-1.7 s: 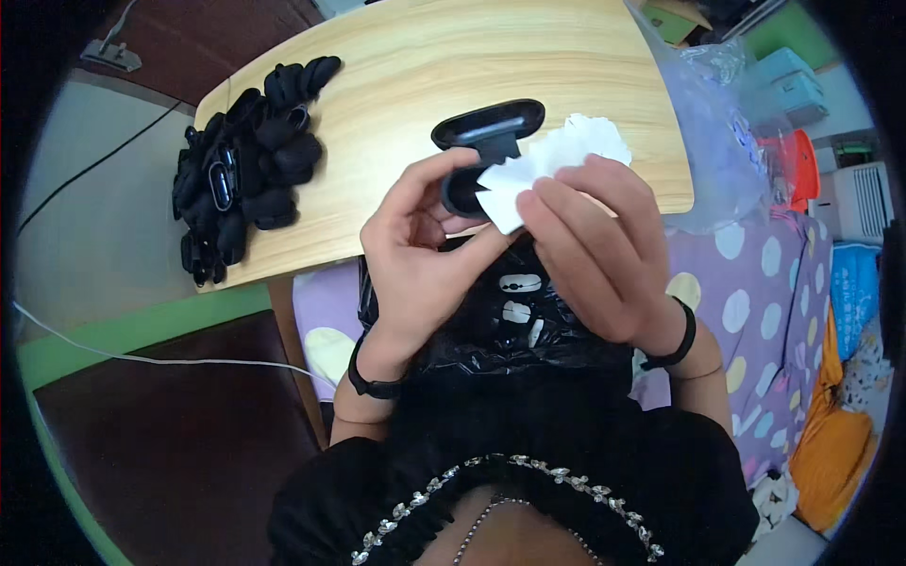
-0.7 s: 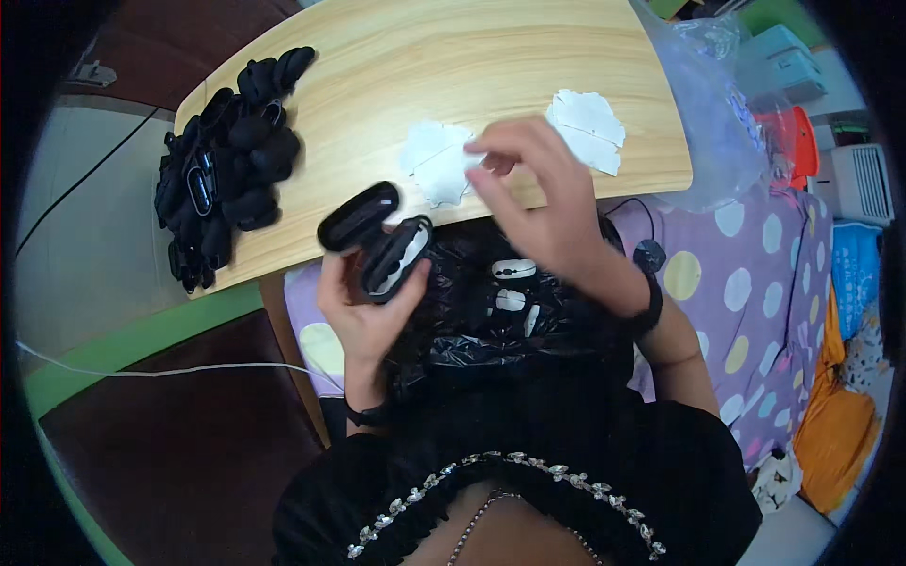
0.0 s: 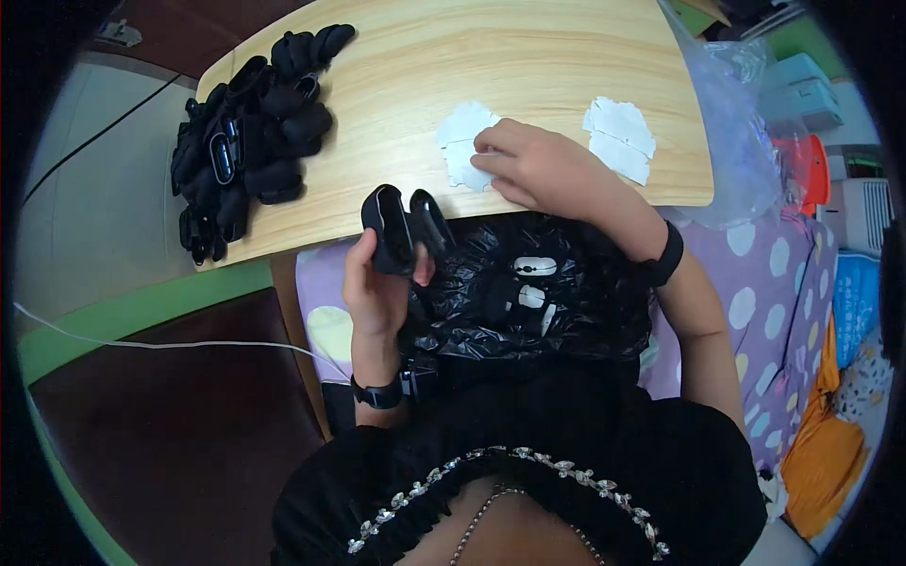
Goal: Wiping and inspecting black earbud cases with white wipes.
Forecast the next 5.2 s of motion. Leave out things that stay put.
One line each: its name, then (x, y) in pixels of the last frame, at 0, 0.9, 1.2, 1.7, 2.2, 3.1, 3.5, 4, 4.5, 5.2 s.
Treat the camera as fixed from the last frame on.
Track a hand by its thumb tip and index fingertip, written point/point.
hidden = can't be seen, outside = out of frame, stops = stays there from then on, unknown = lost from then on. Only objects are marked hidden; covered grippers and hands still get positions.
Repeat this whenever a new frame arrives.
black earbud case: (402, 231) (465, 232) (467, 226) (518, 244) hidden hidden hidden hidden hidden hidden
black earbud case: hidden hidden hidden hidden hidden (463, 153) (479, 171) (463, 172) (387, 234) (481, 217)
white notched wipe: (469, 158) (471, 242) (474, 235) hidden hidden hidden hidden hidden hidden hidden
white notched wipe: hidden hidden hidden hidden (618, 133) (498, 189) (480, 213) (483, 206) hidden hidden
white notched wipe: hidden hidden hidden hidden hidden hidden hidden hidden (485, 155) (496, 226)
left hand: (357, 229)/(410, 227) (456, 196)/(473, 232) (460, 196)/(472, 232) (518, 247)/(502, 269) (313, 120)/(260, 134) (481, 212)/(445, 151) (488, 230)/(454, 174) (472, 225)/(439, 180) (363, 233)/(372, 206) (467, 172)/(513, 196)
right hand: (499, 180)/(487, 165) (501, 274)/(477, 250) (499, 264)/(478, 241) (581, 223)/(571, 202) (634, 147)/(634, 122) (550, 210)/(533, 185) (515, 246)/(494, 205) (505, 250)/(479, 211) (477, 130)/(475, 112) (527, 261)/(503, 232)

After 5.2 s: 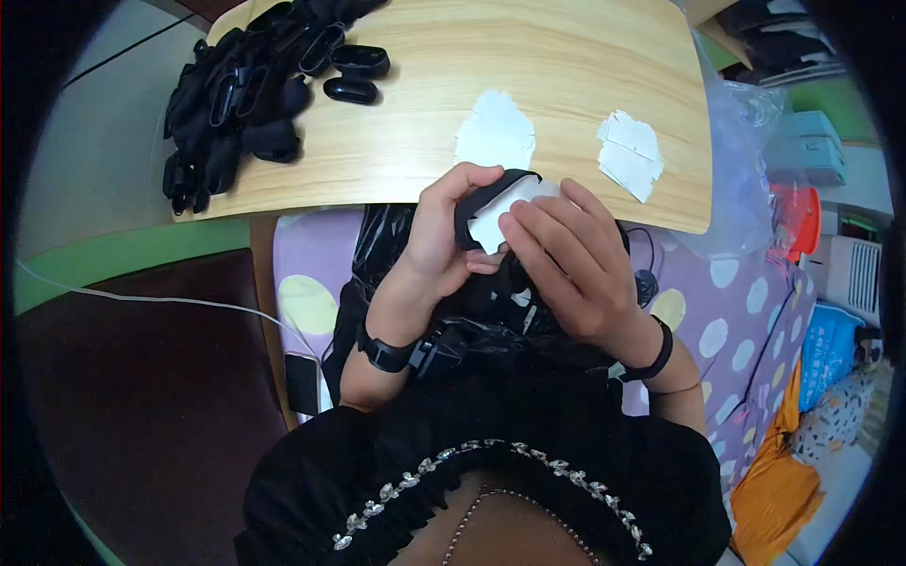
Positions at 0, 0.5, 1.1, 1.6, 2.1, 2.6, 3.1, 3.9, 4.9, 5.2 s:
black earbud case: (357, 72) (357, 72) (357, 72) (388, 83) (490, 265) (472, 280) (488, 271) hidden hidden hidden
black earbud case: hidden hidden hidden hidden (328, 64) (328, 64) (328, 64) (328, 64) (413, 77) (520, 115)
white notched wipe: hidden hidden (623, 140) (619, 138) (523, 256) (497, 315) (495, 304) (518, 309) stops
white notched wipe: hidden hidden hidden hidden hidden hidden hidden hidden (620, 141) (649, 110)
left hand: (478, 158)/(520, 191) (493, 173)/(530, 206) (346, 98)/(322, 53) (383, 97)/(385, 53) (494, 255)/(556, 200) (511, 263)/(511, 258) (527, 254)/(508, 250) (478, 246)/(482, 249) (404, 109)/(381, 65) (502, 166)/(490, 102)
right hand: (527, 260)/(509, 226) (521, 260)/(500, 230) (621, 179)/(614, 156) (634, 145)/(633, 134) (583, 263)/(569, 257) (539, 332)/(514, 320) (528, 323)/(503, 304) (543, 309)/(535, 299) (634, 150)/(638, 145) (653, 134)/(660, 123)

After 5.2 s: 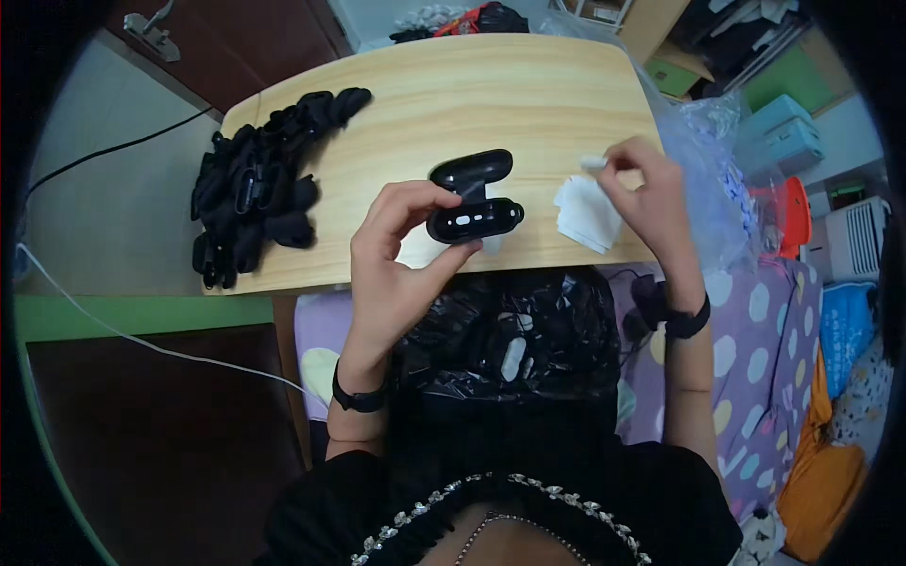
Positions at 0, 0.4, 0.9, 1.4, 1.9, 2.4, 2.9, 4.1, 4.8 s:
black earbud case: (474, 200) (495, 214) (466, 208) (449, 222) (402, 288) (436, 298) (419, 298) (473, 286) (454, 278)
white notched wipe: (595, 164) (497, 243) (476, 249) (459, 254) hidden hidden hidden hidden hidden
white notched wipe: hidden hidden hidden hidden hidden hidden (479, 236) (480, 296) (464, 284)
left hand: (470, 241)/(452, 193) (488, 257)/(479, 212) (464, 252)/(452, 217) (449, 259)/(425, 226) (361, 268)/(395, 247) (409, 261)/(449, 246) (393, 265)/(434, 250) (458, 258)/(498, 261) (438, 253)/(479, 250)
right hand: (602, 185)/(606, 173) (519, 273)/(513, 249) (474, 279)/(463, 250) (470, 281)/(453, 256) (470, 245)/(472, 228) (471, 248)/(473, 232) (489, 267)/(482, 251) (494, 326)/(466, 311) (492, 324)/(453, 311)

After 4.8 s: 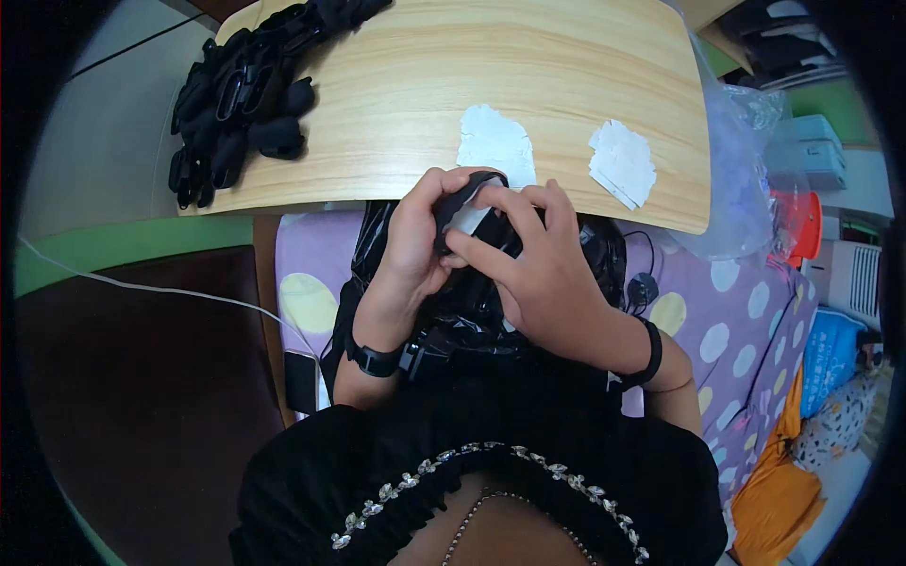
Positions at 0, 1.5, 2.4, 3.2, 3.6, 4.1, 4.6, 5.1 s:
black earbud case: (460, 205) (472, 261) (440, 247) hidden hidden hidden hidden hidden
black earbud case: (276, 137) (276, 137) (273, 155) (528, 249) (529, 192) (510, 186) (488, 185) (441, 184)
white notched wipe: (470, 214) (480, 267) (428, 248) hidden hidden hidden hidden hidden
white notched wipe: hidden hidden hidden (617, 170) (540, 230) (526, 218) (503, 219) (451, 219)
left hand: (448, 173)/(497, 176) (470, 238)/(497, 222) (290, 143)/(258, 140) (484, 214)/(537, 224) (533, 257)/(520, 195) (527, 234)/(499, 189) (505, 225)/(480, 185) (453, 221)/(430, 177)
right hand: (502, 264)/(459, 244) (518, 313)/(499, 291) (629, 187)/(628, 167) (634, 180)/(635, 168) (535, 280)/(544, 263) (527, 259)/(522, 229) (518, 261)/(504, 223) (503, 257)/(494, 220)

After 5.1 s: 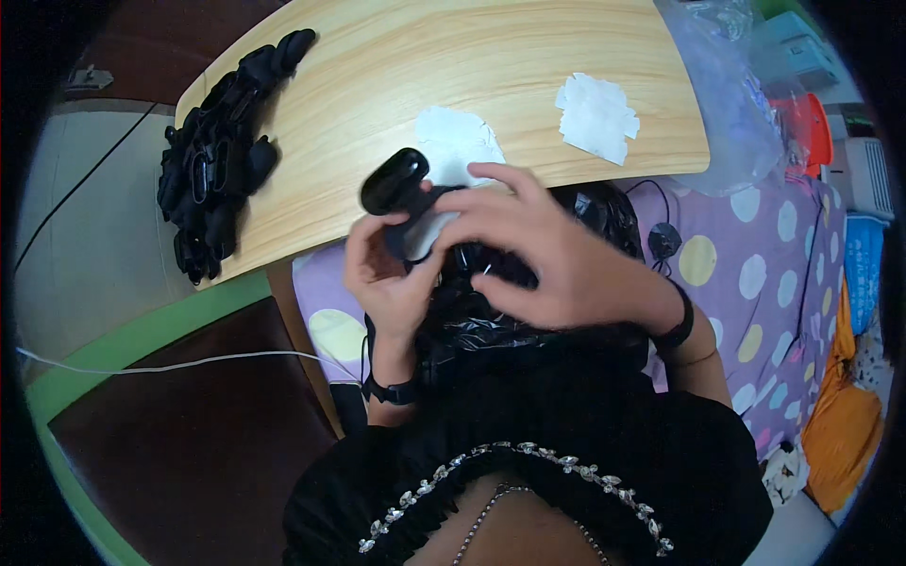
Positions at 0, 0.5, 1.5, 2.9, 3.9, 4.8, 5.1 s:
black earbud case: (408, 202) (387, 228) (433, 224) hidden hidden hidden hidden
black earbud case: hidden hidden hidden hidden hidden (149, 236) (169, 199)
pile of black earbud cases: (215, 153) (215, 153) (215, 153) (215, 153) (217, 157) (240, 128) (246, 120)
black plastic bag: (503, 290) (503, 290) (503, 290) (465, 287) (473, 273) stops
white notched wipe: hidden (451, 161) (448, 226) hidden hidden hidden hidden
left hand: (433, 233)/(395, 198) (353, 253)/(378, 205) (425, 176)/(467, 172) (301, 307)/(291, 301) (186, 224)/(182, 236) (208, 183)/(195, 184) (172, 201)/(169, 201)
right hand: (488, 257)/(466, 224) (471, 193)/(463, 166) (489, 248)/(457, 232) (603, 274)/(596, 232) (280, 105)/(230, 56) (326, 77)/(294, 27) (409, 24)/outside

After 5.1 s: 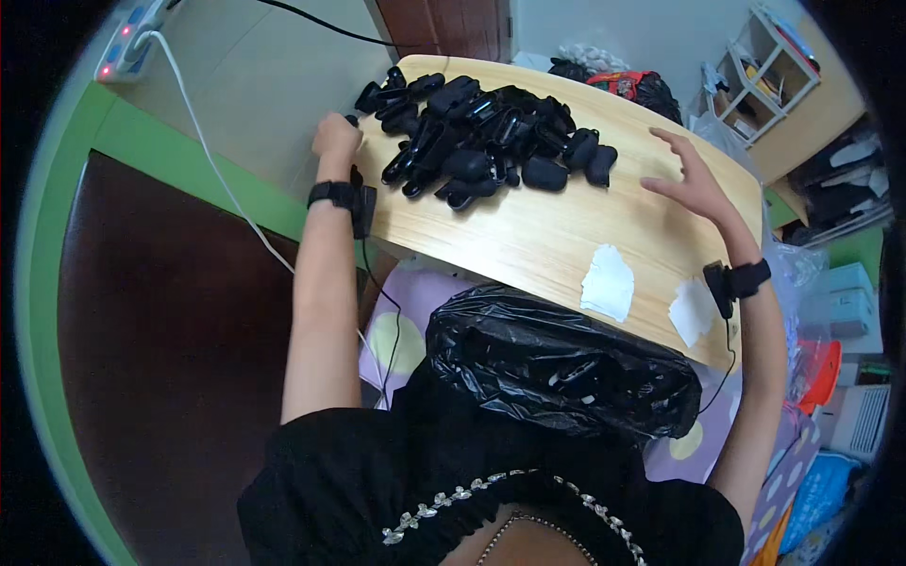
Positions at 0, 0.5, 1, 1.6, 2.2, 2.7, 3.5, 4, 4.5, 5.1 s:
black earbud case: (351, 120) (338, 104) (437, 171) (624, 210) (635, 320) (663, 370) (648, 356) (634, 350) (605, 350) (602, 388)
white notched wipe: hidden hidden hidden hidden (682, 306) (728, 325) (654, 372) (635, 369) (611, 375) (600, 381)
left hand: (351, 124)/(345, 121) (336, 102)/(329, 106) (426, 184)/(408, 169) (601, 219)/(596, 201) (612, 338)/(616, 290) (639, 335)/(651, 323) (626, 314)/(656, 336) (617, 317)/(644, 331) (599, 319)/(617, 339) (586, 391)/(608, 364)
right hand: (646, 183)/(651, 127) (728, 235)/(748, 219) (741, 263)/(751, 266) (740, 279)/(762, 270) (669, 337)/(676, 324) (735, 341)/(741, 328) (653, 401)/(652, 390) (635, 401)/(634, 384) (619, 387)/(612, 373) (604, 305)/(607, 290)

